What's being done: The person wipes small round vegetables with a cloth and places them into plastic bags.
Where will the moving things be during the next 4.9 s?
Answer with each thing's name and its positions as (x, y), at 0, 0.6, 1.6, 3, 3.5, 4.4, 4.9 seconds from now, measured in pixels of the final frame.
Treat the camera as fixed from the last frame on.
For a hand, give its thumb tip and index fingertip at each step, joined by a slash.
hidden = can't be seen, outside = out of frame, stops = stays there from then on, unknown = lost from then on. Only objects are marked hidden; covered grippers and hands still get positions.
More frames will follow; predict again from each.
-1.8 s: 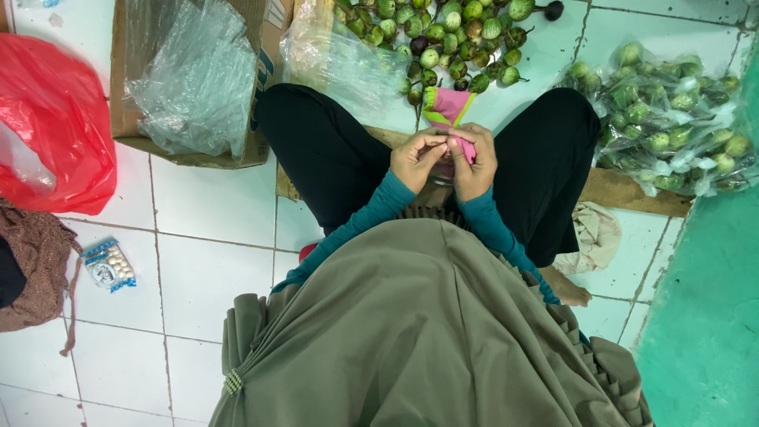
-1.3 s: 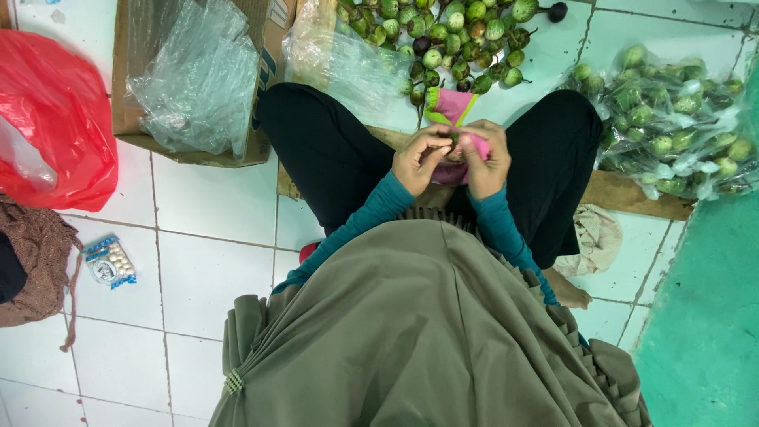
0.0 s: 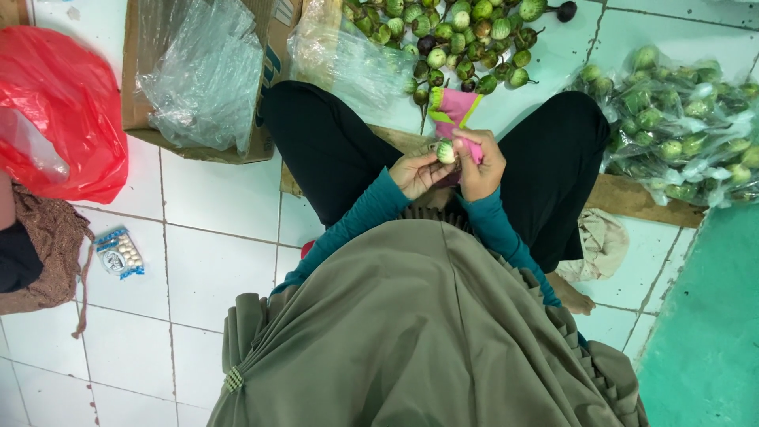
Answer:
pink cloth: (458, 133) (477, 159) (450, 184) (445, 188) (422, 178) (444, 170) (446, 169)
pale green round eggplant: (446, 152) (442, 142) (437, 139) (426, 136) (398, 123) (384, 104) (384, 104)
clear plastic bag: (358, 69) (358, 69) (358, 69) (381, 100) (366, 89) (360, 76) (360, 76)
left hand: (437, 152)/(445, 144) (430, 139)/(436, 136) (424, 137)/(431, 143) (417, 152)/(418, 146) (378, 119)/(379, 110) (425, 106)/(426, 99) (436, 107)/(431, 105)
right hand: (457, 140)/(456, 130) (510, 129)/(507, 122) (427, 148)/(435, 124) (428, 147)/(433, 124) (406, 156)/(403, 144) (468, 145)/(475, 117) (458, 142)/(464, 133)

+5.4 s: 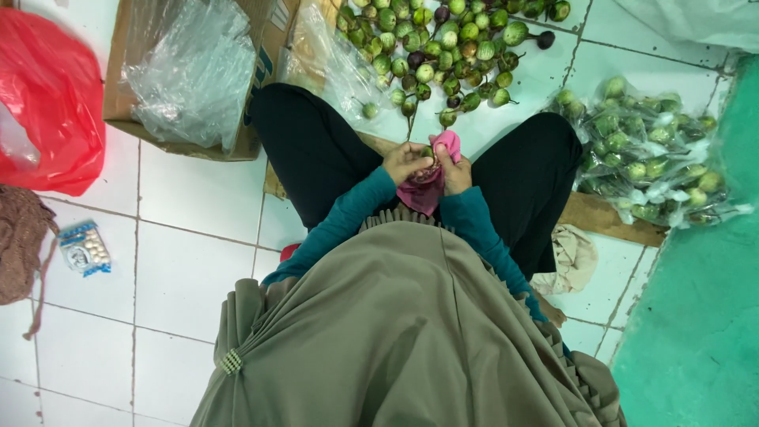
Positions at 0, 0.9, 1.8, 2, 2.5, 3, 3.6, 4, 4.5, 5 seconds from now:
green round eggplant: (427, 153) (428, 163) (417, 160) (417, 170) (415, 172) (420, 168) (421, 173) (416, 172) (411, 172) (418, 158)
left hand: (432, 161)/(427, 148) (438, 164)/(428, 148) (424, 163)/(419, 141) (429, 173)/(424, 163) (429, 175)/(424, 161) (425, 173)/(424, 141) (419, 172)/(429, 145) (423, 178)/(434, 151) (429, 177)/(424, 158) (422, 168)/(432, 159)
right hand: (434, 144)/(430, 143) (442, 150)/(444, 150) (455, 155)/(457, 146) (422, 158)/(423, 147) (423, 156)/(428, 149) (443, 151)/(449, 140) (431, 151)/(432, 154) (429, 153)/(430, 174) (415, 159)/(415, 157) (424, 154)/(432, 151)

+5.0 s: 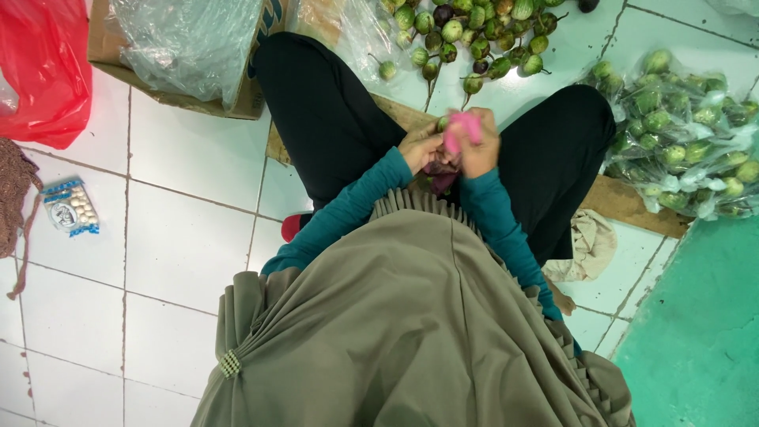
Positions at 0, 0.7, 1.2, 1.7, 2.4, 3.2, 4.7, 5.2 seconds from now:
pink cloth: (459, 135) (464, 126) (461, 127) (462, 131) (438, 147) (444, 151) (431, 134) (428, 128)
green round eggplant: (444, 123) (445, 124) (443, 125) (432, 113) (432, 115) (441, 113) hidden hidden
clear plastic bag: (369, 38) (369, 38) (369, 38) (369, 38) (369, 38) (353, 14) (350, 45) (341, 52)
left hand: (445, 136)/(455, 128) (448, 133)/(452, 135) (449, 126)/(454, 135) (428, 107)/(436, 117) (429, 95)/(422, 93) (391, 23)/(393, 33) (398, 94)/(400, 69) (366, 83)/(362, 76)
right hand: (454, 118)/(461, 115) (455, 109)/(449, 115) (456, 110)/(450, 113) (462, 118)/(456, 114) (442, 122)/(448, 124) (452, 123)/(460, 124) (404, 73)/(405, 66) (400, 79)/(407, 71)

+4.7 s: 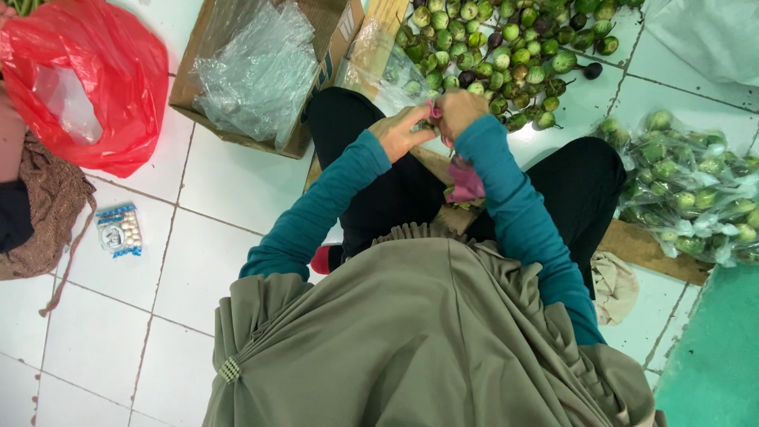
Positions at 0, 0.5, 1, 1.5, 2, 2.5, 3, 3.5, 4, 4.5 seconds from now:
pink cloth: (460, 172) (460, 164) (491, 164) (469, 178) (475, 174) (490, 164) (488, 160) (478, 167) (481, 161) (492, 167)
long-stemmed round eggplant: (458, 118) (458, 118) (458, 118) (458, 118) (459, 118) (471, 139) (473, 162) (462, 165) (469, 153) (474, 143)
left hand: (436, 134)/(438, 114) (409, 123)/(405, 118) (407, 96)/(411, 81) (447, 139)/(443, 145) (452, 142)/(453, 127) (466, 150)/(462, 127) (483, 168)/(482, 131) (475, 172)/(468, 124) (473, 160)/(476, 146) (463, 141)/(475, 144)
right hand: (438, 119)/(438, 113) (437, 122)/(443, 116) (522, 133)/(500, 129) (473, 186)/(470, 181) (481, 160)/(480, 166) (509, 145)/(505, 145) (493, 144)/(489, 151) (479, 157)/(480, 154) (487, 156)/(482, 149) (510, 155)/(504, 145)

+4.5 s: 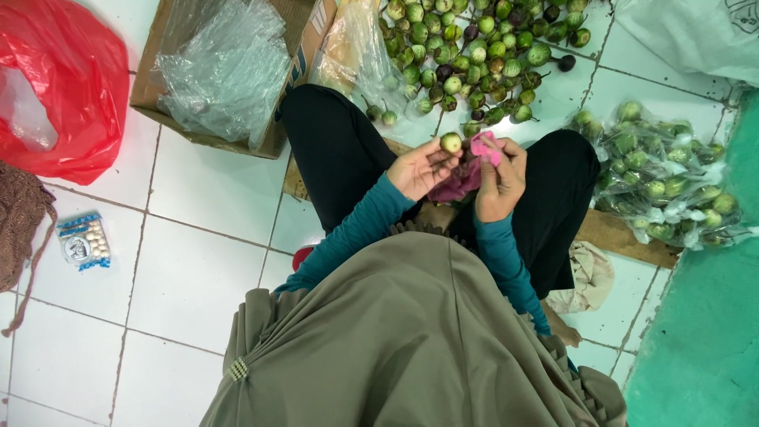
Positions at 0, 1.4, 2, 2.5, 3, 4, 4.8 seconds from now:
pink cloth: (470, 166) (470, 161) (454, 164) (450, 163) (455, 159) (483, 187) (474, 165)
long-stemmed round eggplant: (451, 142) (449, 154) hidden hidden hidden (469, 168) (455, 155)
left hand: (440, 139)/(452, 142) (443, 144)/(456, 152) (437, 142)/(442, 150) (438, 143)/(445, 140) (443, 147)/(447, 148) (460, 168)/(473, 156) (450, 159)/(457, 142)
right hand: (486, 153)/(481, 144) (487, 149)/(473, 139) (462, 161)/(448, 153) (456, 161)/(450, 149) (460, 160)/(453, 145) (489, 181)/(488, 180) (450, 190)/(475, 158)

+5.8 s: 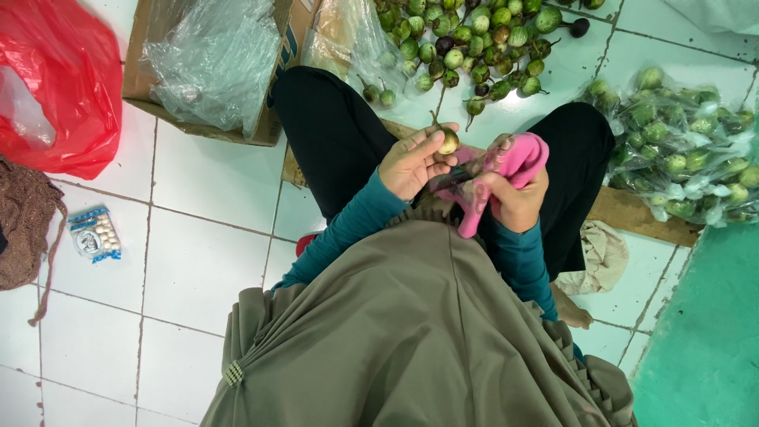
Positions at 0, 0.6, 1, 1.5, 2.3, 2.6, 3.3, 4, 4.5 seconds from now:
pink cloth: (496, 172) (473, 177) (474, 180) (476, 181) (473, 184) (469, 171) (462, 174) (461, 168) (458, 169)
long-stemmed round eggplant: (445, 141) (455, 148) (456, 148) (457, 152) (456, 154) (452, 149) (448, 164) (446, 157) (449, 154)
left hand: (440, 135)/(454, 129) (453, 146)/(456, 146) (458, 149)/(462, 145) (462, 152)/(468, 139) (456, 150)/(466, 140) (458, 151)/(466, 127) (448, 179)/(453, 131) (449, 165)/(455, 121) (452, 163)/(440, 104)
right hand: (488, 173)/(507, 156) (453, 162)/(475, 153) (455, 164)/(474, 159) (458, 166)/(474, 163) (460, 168)/(481, 161) (462, 175)/(464, 157) (452, 172)/(459, 168) (455, 147)/(461, 154) (458, 139)/(455, 165)

